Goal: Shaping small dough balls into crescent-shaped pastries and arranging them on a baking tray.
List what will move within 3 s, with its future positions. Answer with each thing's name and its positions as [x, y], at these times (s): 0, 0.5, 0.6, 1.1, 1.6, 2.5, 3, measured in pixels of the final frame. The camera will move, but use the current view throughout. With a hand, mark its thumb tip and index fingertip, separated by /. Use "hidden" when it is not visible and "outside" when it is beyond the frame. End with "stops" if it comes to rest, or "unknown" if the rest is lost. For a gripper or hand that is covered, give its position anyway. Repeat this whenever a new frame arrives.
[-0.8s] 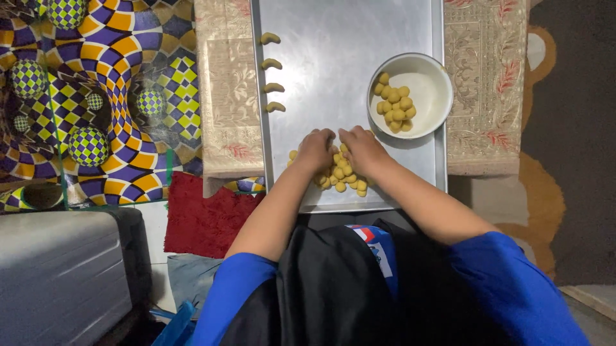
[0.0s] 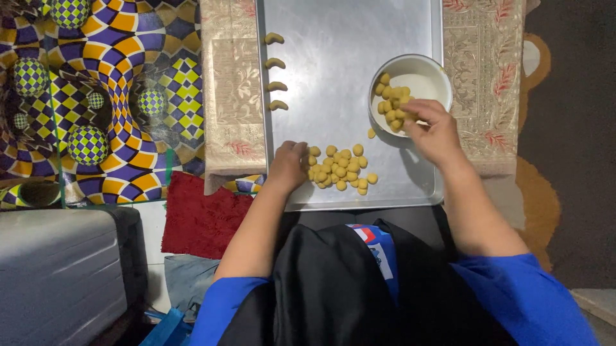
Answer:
handful of yellow dough balls: [367, 181] [359, 179] [358, 174] [368, 153] [410, 102] [415, 107] [415, 107]
left hand: [301, 172]/[305, 147] [306, 182]/[308, 165] [309, 181]/[311, 164] [334, 171]/[338, 152] [330, 176]/[329, 156] [309, 181]/[295, 150] [309, 176]/[308, 144]
right hand: [407, 124]/[404, 108] [362, 186]/[358, 171] [359, 182]/[357, 165] [371, 156]/[369, 147] [399, 132]/[395, 118] [384, 145]/[386, 153] [404, 134]/[401, 132]

